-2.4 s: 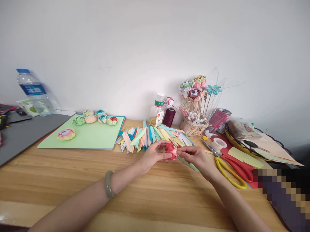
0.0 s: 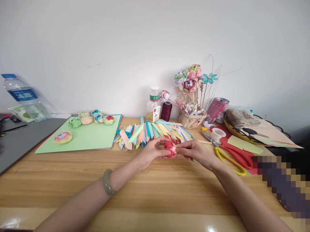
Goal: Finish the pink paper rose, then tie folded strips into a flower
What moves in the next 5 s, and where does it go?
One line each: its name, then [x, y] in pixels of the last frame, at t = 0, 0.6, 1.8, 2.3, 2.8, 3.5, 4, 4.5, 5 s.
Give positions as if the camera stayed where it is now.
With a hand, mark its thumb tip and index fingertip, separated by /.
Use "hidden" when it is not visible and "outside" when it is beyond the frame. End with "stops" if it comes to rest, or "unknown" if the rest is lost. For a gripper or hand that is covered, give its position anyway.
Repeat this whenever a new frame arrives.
pink and yellow paper rose: [170, 149] [170, 148] [170, 149] [170, 149] [169, 147] [168, 145] [167, 155] [168, 161] [166, 148]
left hand: [172, 152]/[170, 141] [171, 151]/[170, 140] [172, 154]/[170, 141] [172, 154]/[170, 141] [172, 152]/[169, 139] [166, 142]/[169, 139] [166, 141]/[170, 153] [166, 142]/[172, 161] [162, 137]/[173, 140]
right hand: [176, 150]/[173, 154] [174, 149]/[173, 153] [173, 150]/[175, 154] [173, 152]/[176, 155] [172, 151]/[175, 153] [177, 141]/[176, 149] [172, 152]/[171, 153] [168, 155]/[170, 159] [172, 150]/[173, 151]

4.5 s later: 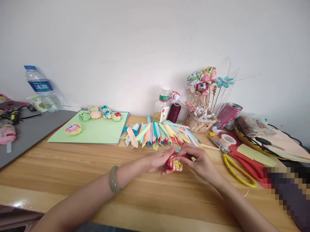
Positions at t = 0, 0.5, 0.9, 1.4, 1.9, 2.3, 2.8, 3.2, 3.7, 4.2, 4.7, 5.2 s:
pink and yellow paper rose: [175, 163] [173, 150] [174, 148] [175, 149] [174, 144] [175, 148] stops
left hand: [175, 144]/[178, 164] [170, 139]/[181, 143] [168, 137]/[180, 142] [173, 143]/[180, 140] [173, 142]/[177, 138] [176, 147]/[178, 141] [175, 146]/[179, 142] [175, 146]/[180, 143] [175, 147]/[179, 143] [177, 148]/[179, 143] [175, 147]/[178, 142] [178, 150]/[177, 141]
right hand: [176, 157]/[177, 161] [181, 153]/[181, 153] [179, 154]/[179, 153] [180, 150]/[180, 153] [182, 148]/[178, 149] [181, 148]/[180, 153] [185, 153]/[179, 156] [184, 154]/[179, 158] [183, 149]/[179, 152] [184, 150]/[181, 152] [184, 150]/[181, 154] [184, 150]/[183, 153]

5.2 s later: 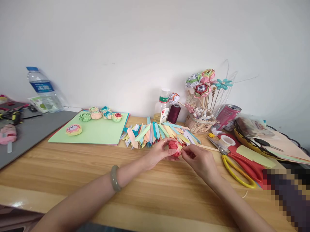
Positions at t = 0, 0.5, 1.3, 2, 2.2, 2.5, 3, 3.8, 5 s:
left hand: [177, 151]/[177, 142] [176, 150]/[177, 142] [177, 150]/[178, 142] [176, 151]/[179, 146] [175, 150]/[179, 144] [167, 138]/[179, 145] [174, 146]/[178, 142] [173, 144]/[180, 144] [176, 149]/[180, 145]
right hand: [183, 150]/[183, 154] [183, 150]/[182, 155] [184, 154]/[180, 156] [185, 154]/[183, 159] [185, 154]/[183, 157] [187, 152]/[183, 153] [187, 148]/[185, 148] [183, 153]/[180, 155] [181, 150]/[179, 152]

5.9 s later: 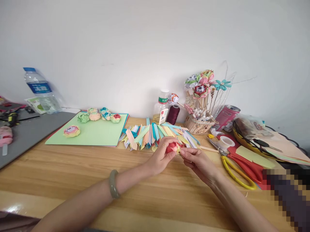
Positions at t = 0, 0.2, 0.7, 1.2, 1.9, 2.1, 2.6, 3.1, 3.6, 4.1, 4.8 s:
left hand: [177, 152]/[180, 142] [177, 153]/[181, 144] [176, 154]/[182, 144] [177, 154]/[184, 143] [176, 154]/[183, 144] [177, 156]/[185, 147] [179, 157]/[186, 148] [180, 158]/[186, 150] [180, 159]/[187, 150] [180, 160]/[187, 149] [180, 154]/[182, 143]

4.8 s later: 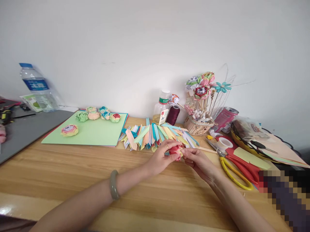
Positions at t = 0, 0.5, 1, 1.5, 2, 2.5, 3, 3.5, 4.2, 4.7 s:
pink and yellow paper rose: [176, 152] [173, 154] [172, 158] [172, 160] [173, 150] [174, 151] [174, 154] [175, 155] [175, 159] [174, 158]
left hand: [180, 155]/[183, 144] [169, 141]/[178, 145] [173, 144]/[179, 154] [173, 146]/[177, 161] [168, 140]/[177, 141] [173, 145]/[177, 143] [174, 146]/[176, 149] [173, 145]/[176, 153] [175, 148]/[178, 155] [174, 148]/[177, 155]
right hand: [182, 150]/[180, 155] [181, 150]/[178, 151] [177, 156]/[178, 159] [178, 154]/[180, 159] [182, 151]/[180, 153] [180, 153]/[178, 155] [182, 153]/[181, 154] [182, 152]/[184, 164] [180, 157]/[179, 161] [182, 157]/[179, 162]

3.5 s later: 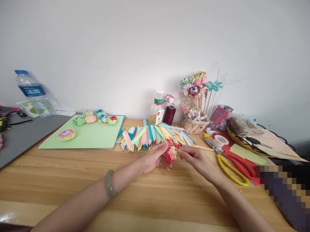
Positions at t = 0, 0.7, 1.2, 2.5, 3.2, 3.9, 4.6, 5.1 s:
left hand: [169, 144]/[172, 152] [170, 147]/[174, 154] [169, 147]/[173, 154] [170, 147]/[172, 153] [170, 147]/[175, 146] [169, 148]/[176, 148] [177, 162]/[174, 141] [166, 142]/[177, 153]
right hand: [177, 150]/[180, 162] [175, 156]/[175, 160] [177, 156]/[175, 161] [177, 153]/[175, 158] [179, 153]/[175, 153] [182, 155]/[175, 154] [178, 153]/[175, 154] [180, 156]/[174, 156]

